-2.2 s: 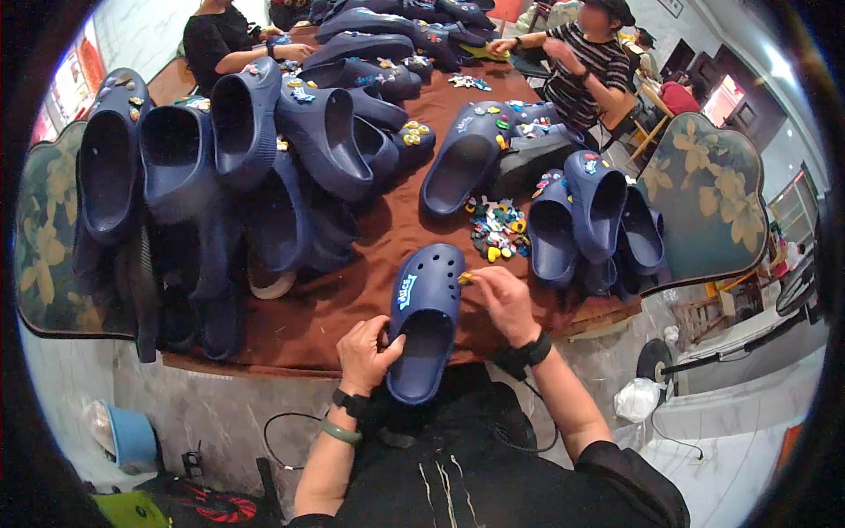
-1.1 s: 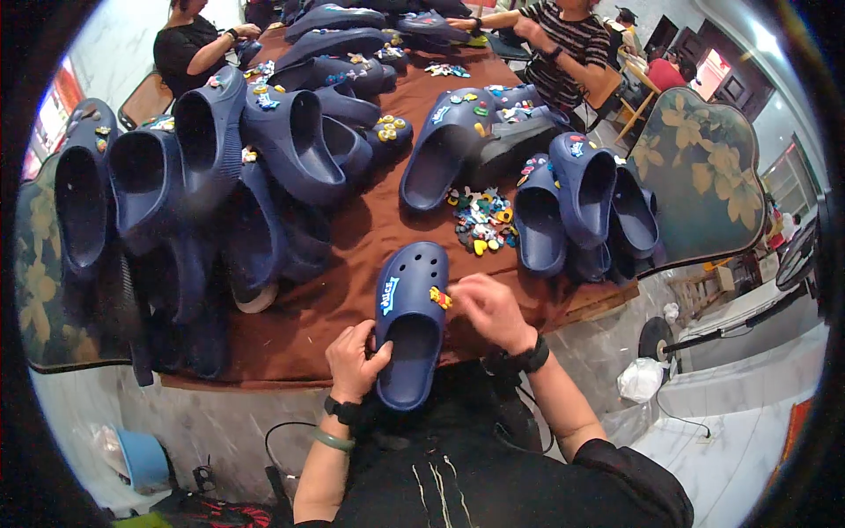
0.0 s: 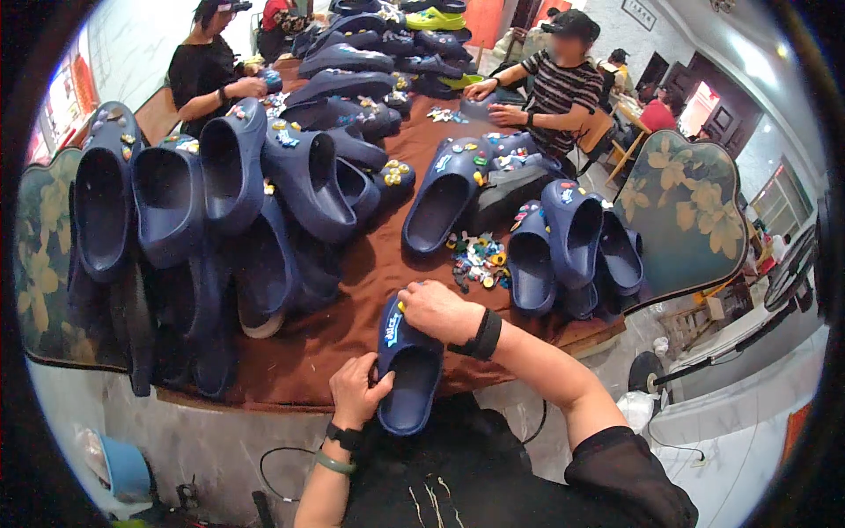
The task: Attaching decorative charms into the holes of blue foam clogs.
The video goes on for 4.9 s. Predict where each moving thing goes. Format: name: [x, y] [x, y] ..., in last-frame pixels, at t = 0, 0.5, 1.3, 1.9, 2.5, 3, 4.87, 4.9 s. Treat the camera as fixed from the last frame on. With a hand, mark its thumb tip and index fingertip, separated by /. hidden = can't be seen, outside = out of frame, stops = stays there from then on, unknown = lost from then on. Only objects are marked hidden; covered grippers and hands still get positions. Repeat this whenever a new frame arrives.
gray double-circle charm: hidden hidden [464, 278] [427, 290] stops
right hand: [413, 319]/[415, 316] [413, 324]/[414, 321] [463, 289]/[466, 282] [426, 294]/[425, 285] [428, 301]/[428, 292] [441, 310]/[425, 302] [441, 313]/[435, 306] [442, 314]/[436, 306]

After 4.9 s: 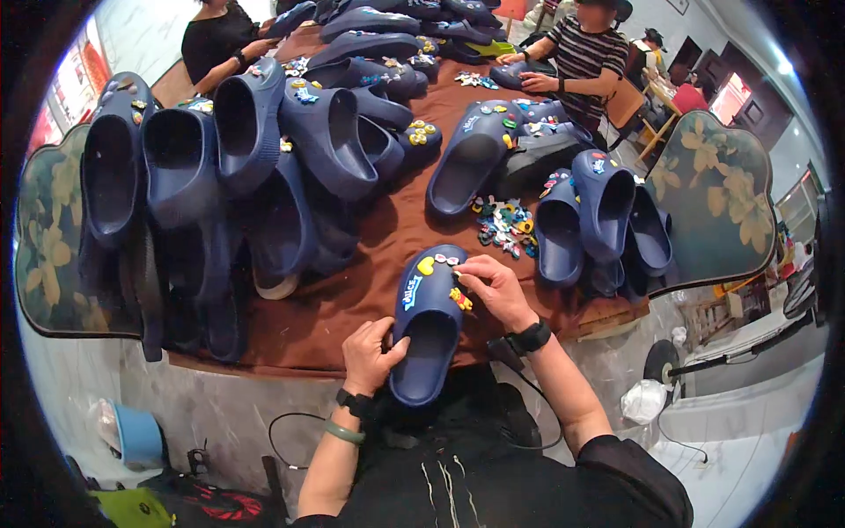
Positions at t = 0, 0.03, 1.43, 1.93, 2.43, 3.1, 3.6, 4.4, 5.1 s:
navy blue foam clog: [428, 323] [428, 324] [425, 322] [427, 322] [426, 320] [406, 315] [441, 130] [434, 136] [434, 136]
navy blue foam clog: [605, 202] [605, 202] [605, 202] [605, 202] [605, 202] [605, 202] [605, 202] [607, 203] [458, 296]
yellow and red bear charm: [461, 298] [461, 299] [459, 301] [460, 299] [459, 298] [436, 297] [474, 102] [441, 98] [441, 98]
yellow heart charm: [425, 265] [425, 266] [422, 269] [423, 268] [418, 265] [404, 263] [440, 83] hidden hidden
gray double-circle charm: [446, 260] [446, 259] [441, 265] [443, 262] [439, 258] [423, 259] [458, 83] hidden hidden
small round cream charm: [457, 273] [457, 274] [451, 280] [450, 279] [448, 273] [426, 274] [464, 91] hidden hidden
left hand: [407, 339]/[394, 324] [407, 339]/[394, 324] [406, 343]/[390, 328] [406, 340]/[392, 325] [399, 337]/[387, 321] [358, 357]/[360, 348] [400, 169]/[396, 161] [574, 239]/[560, 226] [353, 334]/[369, 302]
right hand: [462, 279]/[456, 271] [463, 279]/[457, 271] [449, 282]/[457, 254] [449, 285]/[454, 253] [478, 291]/[481, 290] [468, 299]/[473, 299] [461, 300]/[465, 300] [460, 308]/[467, 302] [523, 269]/[505, 259]

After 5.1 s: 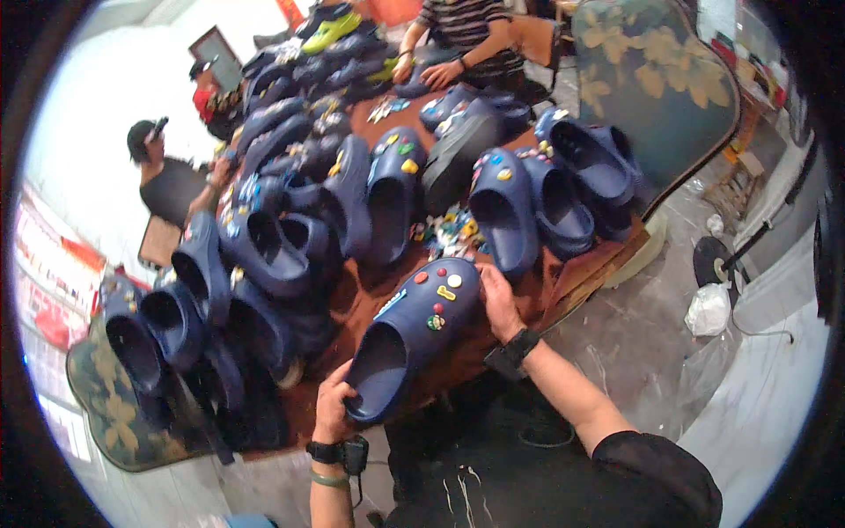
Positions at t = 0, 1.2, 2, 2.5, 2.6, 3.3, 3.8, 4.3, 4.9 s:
navy blue foam clog: [411, 333] [385, 355] [387, 359] stops
blue and white lettering charm: [389, 305] [388, 326] [390, 329] [388, 329] [388, 330] [384, 330] [373, 337] [382, 336] [388, 331]
green cartoon character charm: [436, 322] [431, 344] [434, 351] [431, 351] [430, 352] [427, 349] [414, 356] [423, 356] [431, 355]
round red charm: [421, 277] [411, 304] [413, 308] [417, 307] [416, 308] hidden hidden hidden hidden
yellow oblong charm: [446, 293] [438, 319] [441, 325] [440, 326] [440, 326] [435, 326] hidden hidden hidden
round white charm: [454, 280] [443, 303] [444, 305] hidden hidden hidden hidden hidden hidden
small round pink charm: [438, 308] [433, 332] [435, 338] [434, 339] [433, 340] [429, 339] [413, 345] [422, 344] [433, 342]
small dark red charm: [441, 272] [431, 299] hidden hidden hidden hidden hidden hidden hidden
left hand: [353, 393]/[360, 361] [397, 359]/[363, 345] [400, 363]/[369, 346] [396, 364]/[365, 345] [397, 364]/[366, 345] [393, 364]/[363, 348] [383, 371]/[355, 356] [386, 369]/[360, 351] [393, 365]/[364, 346]
right hand: [485, 269]/[468, 267] [442, 279]/[438, 280] [436, 313]/[424, 299] [427, 297]/[427, 296] [423, 302]/[423, 298] [410, 305]/[411, 302] [402, 309]/[404, 305] [407, 322]/[404, 313] [412, 298]/[418, 294]

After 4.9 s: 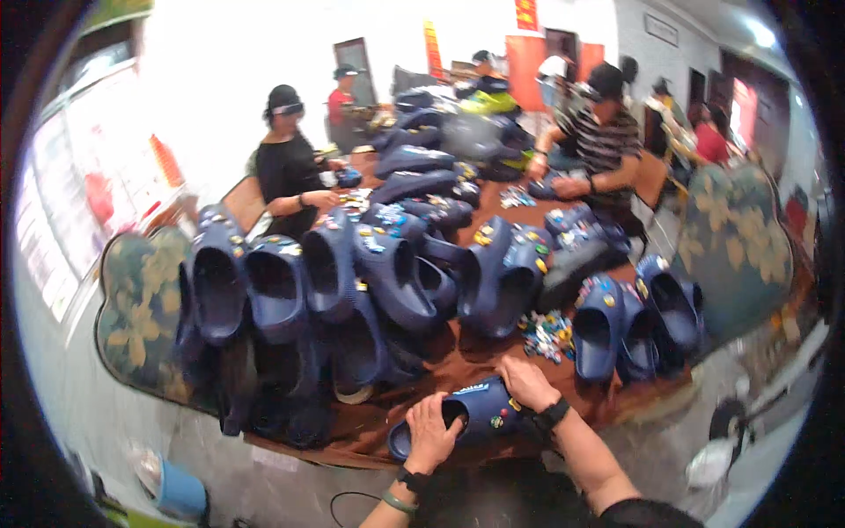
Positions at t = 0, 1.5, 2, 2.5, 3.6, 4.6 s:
blue and white lettering charm: [470, 389] hidden hidden hidden [528, 362] [528, 362]
right hand: [499, 369]/[503, 368] [442, 384]/[450, 387] [451, 384]/[456, 388] [468, 382]/[458, 369] [511, 409]/[503, 390] [496, 426]/[509, 405]

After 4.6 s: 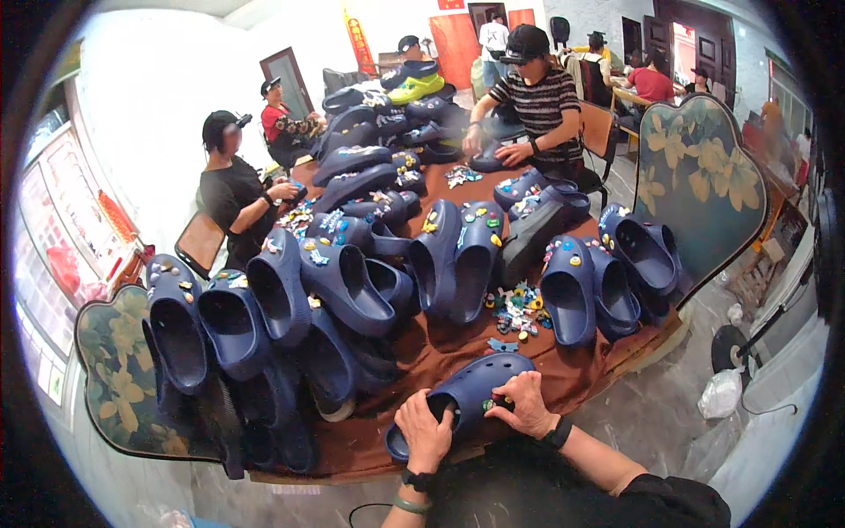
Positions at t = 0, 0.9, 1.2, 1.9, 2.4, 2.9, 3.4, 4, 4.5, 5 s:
green cartoon character charm: [490, 405] [485, 394] [485, 397] [485, 404] [486, 411] [536, 370] hidden hidden hidden hidden
left hand: [450, 409]/[425, 391] [450, 403]/[424, 387] [454, 407]/[431, 404] [475, 401]/[462, 416] [476, 404]/[473, 414] [467, 405]/[421, 377] [479, 415]/[436, 385] [478, 405]/[437, 383] [471, 408]/[464, 378] [472, 408]/[469, 380]
right hand: [486, 415]/[494, 392] [480, 403]/[487, 389] [479, 406]/[481, 389] [479, 409]/[488, 397] [483, 416]/[497, 409] [532, 350]/[530, 359] [488, 391]/[489, 377] [485, 377]/[488, 372] [479, 372]/[493, 372] [484, 369]/[495, 369]

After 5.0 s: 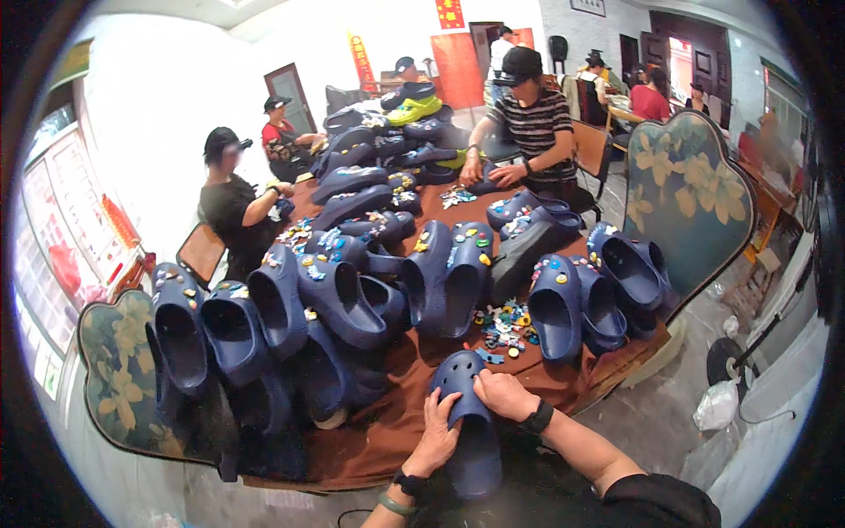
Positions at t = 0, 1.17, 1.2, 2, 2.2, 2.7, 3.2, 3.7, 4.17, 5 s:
navy blue foam clog: [466, 420] [452, 410] [452, 409] [463, 421] [462, 419] [472, 429] [461, 435] [466, 438] [468, 428] [457, 429]
blue and white lettering charm: [490, 356] [480, 351] [480, 351] [462, 371] [464, 362] [455, 422] [451, 404] [456, 414] [455, 410] [437, 414]
left hand: [460, 421]/[457, 394] [485, 461]/[428, 408] [486, 463]/[433, 409] [479, 467]/[453, 417] [480, 455]/[454, 420] [491, 462]/[469, 433] [480, 461]/[452, 422] [478, 470]/[453, 434] [478, 465]/[451, 426] [479, 471]/[432, 427]
right hand: [472, 384]/[483, 383] [492, 364]/[496, 350] [490, 362]/[493, 348] [478, 372]/[470, 369] [476, 367]/[472, 358] [471, 412]/[463, 413] [466, 401]/[463, 398] [469, 410]/[460, 409] [465, 412]/[466, 411] [512, 370]/[514, 364]

